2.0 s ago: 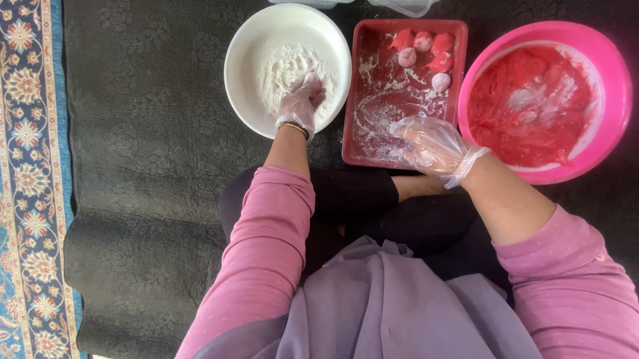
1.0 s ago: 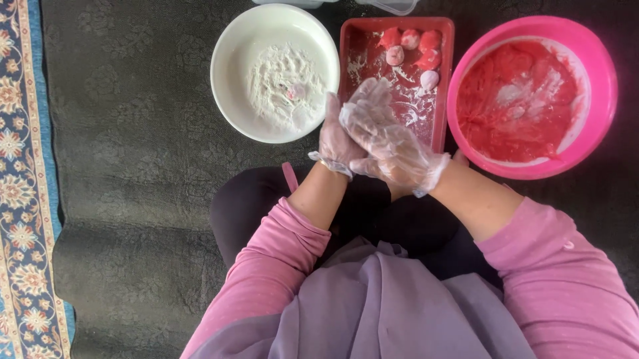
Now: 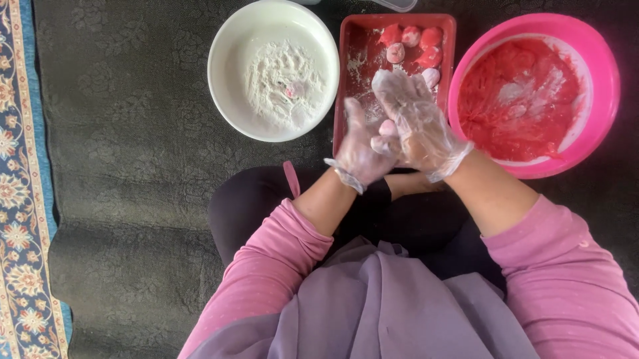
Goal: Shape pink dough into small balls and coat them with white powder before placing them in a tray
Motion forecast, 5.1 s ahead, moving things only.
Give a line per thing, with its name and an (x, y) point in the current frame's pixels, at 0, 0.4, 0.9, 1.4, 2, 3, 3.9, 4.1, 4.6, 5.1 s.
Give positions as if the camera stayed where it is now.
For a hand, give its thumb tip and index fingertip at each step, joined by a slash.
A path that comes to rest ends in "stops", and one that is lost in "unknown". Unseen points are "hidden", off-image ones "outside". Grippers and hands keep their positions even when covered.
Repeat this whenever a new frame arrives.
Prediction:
pink dough ball: (387, 128) hidden hidden hidden (379, 134) (379, 134) (377, 135) (373, 152) (383, 138) (393, 124)
left hand: (330, 100)/(396, 82) (323, 84)/(390, 70) (330, 90)/(395, 75) (345, 97)/(409, 84) (370, 93)/(385, 123) (365, 94)/(400, 115) (361, 96)/(399, 108) (347, 114)/(389, 121) (371, 117)/(390, 113) (383, 117)/(387, 112)
right hand: (368, 145)/(374, 84) (362, 167)/(354, 125) (345, 183)/(331, 133) (434, 161)/(428, 132) (360, 153)/(374, 121) (382, 146)/(379, 121) (379, 145)/(377, 122) (371, 158)/(371, 139) (385, 137)/(386, 131) (383, 137)/(391, 132)

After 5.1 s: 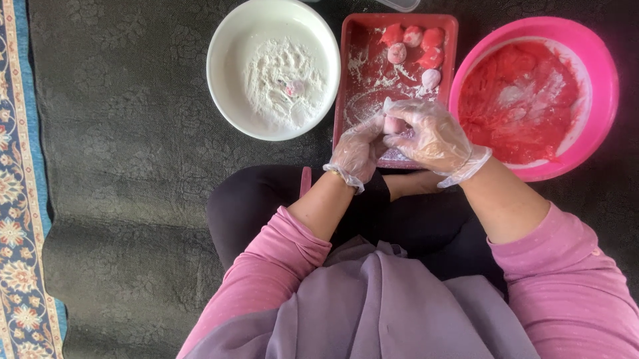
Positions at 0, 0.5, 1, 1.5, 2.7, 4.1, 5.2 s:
pink dough ball: (394, 125) (391, 125) (388, 125) hidden (396, 127) (407, 81) (407, 81)
left hand: (384, 117)/(389, 111) (381, 118)/(384, 111) (380, 120)/(382, 115) (381, 125)/(381, 114) (369, 117)/(382, 114) (376, 146)/(386, 124) (383, 130)/(389, 119)
right hand: (385, 138)/(393, 133) (380, 126)/(379, 132) (381, 135)/(390, 139) (376, 129)/(374, 128) (383, 127)/(387, 132) (430, 62)/(439, 54) (428, 63)/(428, 66)

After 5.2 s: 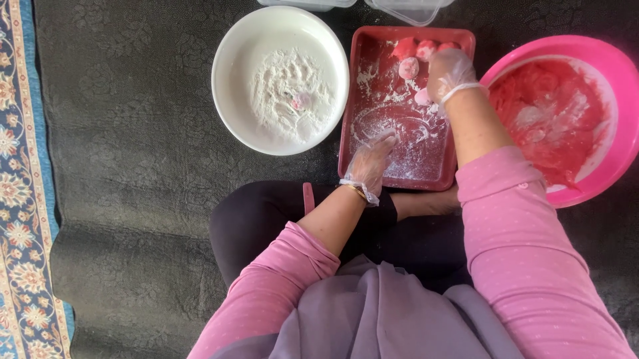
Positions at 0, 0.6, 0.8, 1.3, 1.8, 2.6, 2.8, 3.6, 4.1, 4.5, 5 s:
pink dough ball: hidden (426, 70) (427, 69) (451, 70) (395, 152) hidden hidden hidden hidden (303, 80) (308, 82)
left hand: (392, 147)/(399, 136) (396, 143)/(401, 134) (410, 150)/(404, 141) (378, 167)/(412, 150) (366, 114)/(395, 117) (370, 138)/(401, 128) (361, 137)/(417, 132) (361, 134)/(391, 140) (310, 93)/(308, 68) (308, 74)/(300, 63) (311, 82)/(315, 85)
right hand: (442, 76)/(443, 79) (418, 64)/(419, 64) (422, 70)/(421, 56) (452, 62)/(447, 43) (406, 134)/(399, 124) (365, 198)/(359, 148) (379, 154)/(377, 112) (349, 225)/(345, 164) (389, 189)/(385, 147) (386, 179)/(382, 146) (392, 176)/(386, 145)

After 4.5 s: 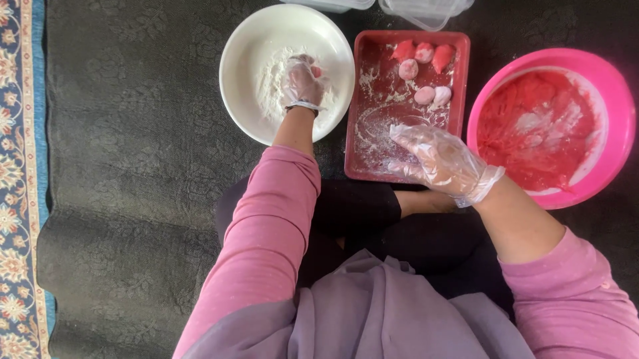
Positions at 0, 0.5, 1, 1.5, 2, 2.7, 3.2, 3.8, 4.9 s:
left hand: (318, 69)/(312, 57) (322, 75)/(326, 78) (323, 76)/(317, 77) (337, 90)/(335, 84) (335, 93)/(330, 92) (334, 92)/(320, 89) (303, 64)/(304, 62) (417, 179)/(431, 172) (342, 102)/(415, 100)
right hand: (396, 166)/(393, 134) (401, 164)/(396, 135) (404, 163)/(399, 132) (396, 166)/(397, 137) (398, 168)/(400, 140) (397, 170)/(398, 140) (403, 166)/(398, 136) (399, 145)/(400, 108) (478, 159)/(405, 119)

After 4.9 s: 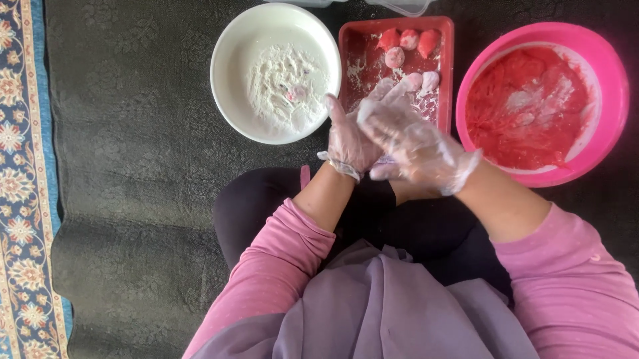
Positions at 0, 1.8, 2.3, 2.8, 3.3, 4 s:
left hand: (325, 93)/(399, 87) (329, 94)/(370, 107) (352, 86)/(398, 86) (353, 82)/(396, 81) (383, 101)/(399, 96) (368, 89)/(392, 90)
right hand: (454, 136)/(383, 103) (360, 165)/(355, 111) (360, 164)/(355, 111) (359, 155)/(361, 98) (386, 116)/(388, 94) (396, 123)/(385, 120)

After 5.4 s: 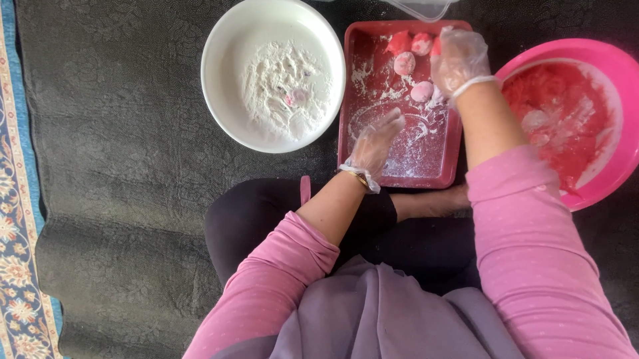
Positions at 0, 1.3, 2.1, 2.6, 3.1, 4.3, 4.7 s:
pink dough ball: (436, 47) hidden hidden (438, 56) (427, 76) hidden (305, 116)
left hand: (375, 137)/(406, 121) (404, 157)/(430, 152) (412, 157)/(426, 152) (415, 156)/(427, 153) (399, 116)/(388, 125) (292, 115)/(283, 108) (310, 131)/(308, 121)
right hand: (440, 55)/(447, 51) (448, 54)/(443, 49) (435, 61)/(447, 61) (434, 63)/(431, 64) (416, 89)/(415, 82) (410, 190)/(409, 167) (411, 189)/(407, 162)

